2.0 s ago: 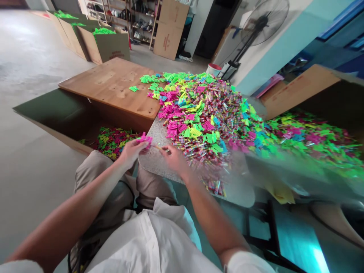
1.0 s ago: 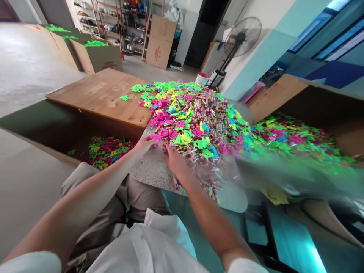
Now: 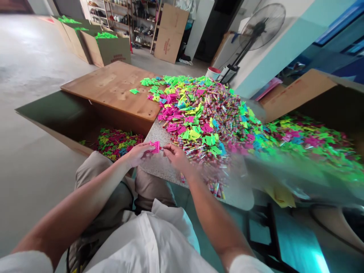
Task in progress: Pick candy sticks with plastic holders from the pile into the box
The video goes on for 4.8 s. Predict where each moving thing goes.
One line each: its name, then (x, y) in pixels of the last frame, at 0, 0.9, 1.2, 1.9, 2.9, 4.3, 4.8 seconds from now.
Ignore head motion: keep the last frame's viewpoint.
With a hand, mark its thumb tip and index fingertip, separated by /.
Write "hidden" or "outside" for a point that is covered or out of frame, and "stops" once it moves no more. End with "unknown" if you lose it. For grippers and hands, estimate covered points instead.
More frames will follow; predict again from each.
left hand: (155, 148)/(154, 148) (155, 147)/(154, 151) (156, 149)/(155, 152) (157, 147)/(156, 149) (156, 147)/(156, 150) (148, 133)/(147, 130) unknown
right hand: (164, 150)/(162, 149) (163, 152)/(162, 149) (163, 151)/(162, 150) (162, 150)/(160, 150) (165, 150)/(163, 149) (182, 148)/(184, 149) (188, 153)/(186, 157)

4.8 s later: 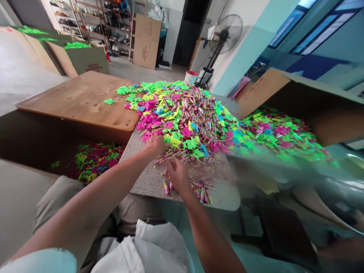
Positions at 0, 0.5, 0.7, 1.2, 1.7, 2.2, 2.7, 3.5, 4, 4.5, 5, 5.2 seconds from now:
green plastic holder: hidden (153, 150) (144, 161) (132, 167) (131, 170) (132, 172) (129, 175) (127, 176) (96, 160) hidden hidden hidden
pink plastic holder: hidden (142, 143) (142, 143) (142, 143) (142, 143) (142, 143) (142, 143) (142, 143) (142, 143) (140, 146) (138, 151) (138, 154)
wrapped candy stick: hidden hidden (153, 161) (142, 167) (141, 170) (141, 173) (137, 175) (135, 177) hidden hidden hidden hidden
right hand: (168, 162)/(167, 166) (172, 158)/(172, 156) (154, 163)/(154, 160) (144, 169)/(142, 166) (143, 170)/(141, 168) (144, 173)/(141, 171) (139, 174)/(139, 173) (139, 176)/(137, 176) (153, 157)/(151, 156) (151, 155)/(151, 155) (146, 161)/(146, 160) (145, 163)/(144, 161)

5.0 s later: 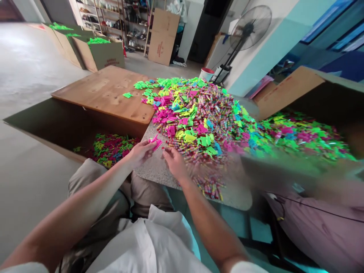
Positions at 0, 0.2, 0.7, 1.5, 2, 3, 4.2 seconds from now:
pink plastic holder: (155, 142) (155, 145) (153, 149) (153, 153) (152, 153) (149, 157) hidden
wrapped candy stick: (164, 149) (162, 151) (161, 152) (160, 155) (160, 156) (156, 160) hidden
left hand: (158, 143)/(155, 145) (156, 147)/(156, 147) (157, 149)/(157, 150) (156, 152)/(156, 154) (155, 152)/(156, 155) (154, 155)/(153, 160) (167, 133)/(164, 131)
right hand: (163, 152)/(162, 151) (162, 153)/(160, 152) (161, 155)/(160, 154) (160, 156)/(159, 157) (159, 158)/(158, 160) (155, 162)/(154, 164) (174, 146)/(172, 143)

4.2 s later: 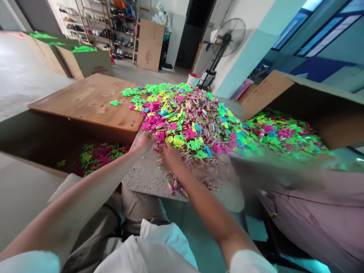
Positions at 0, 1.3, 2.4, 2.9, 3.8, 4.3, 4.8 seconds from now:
pink plastic holder: (160, 137) (141, 165) (140, 168) (139, 169) (136, 171) (134, 167) (132, 169)
wrapped candy stick: hidden (152, 165) (148, 168) (146, 170) stops
left hand: (156, 140)/(153, 138) (142, 165)/(142, 164) (140, 167)/(140, 169) (140, 168)/(138, 172) (142, 169)/(141, 171) (137, 166)/(137, 165) (140, 168)/(138, 168)
right hand: (164, 152)/(162, 150) (153, 164)/(151, 165) (150, 170)/(147, 166) (149, 171)/(146, 169) (146, 172)/(145, 172) (148, 168)/(149, 166) (146, 171)/(144, 170)

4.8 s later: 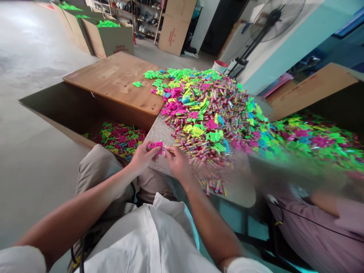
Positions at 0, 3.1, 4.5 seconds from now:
left hand: (162, 147)/(159, 148) (206, 124)/(204, 122) (170, 151)/(168, 151)
right hand: (166, 152)/(164, 151) (184, 159)/(184, 164) (179, 151)/(177, 150)

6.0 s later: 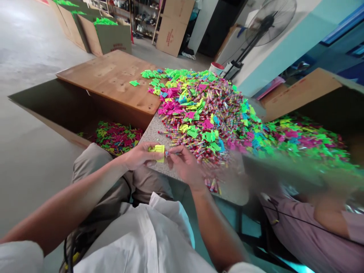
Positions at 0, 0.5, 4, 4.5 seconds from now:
left hand: (166, 155)/(160, 157) (163, 157)/(158, 158) (210, 132)/(209, 131) (197, 133)/(196, 130)
right hand: (171, 154)/(170, 153) (170, 156)/(169, 155) (185, 146)/(181, 140) unknown

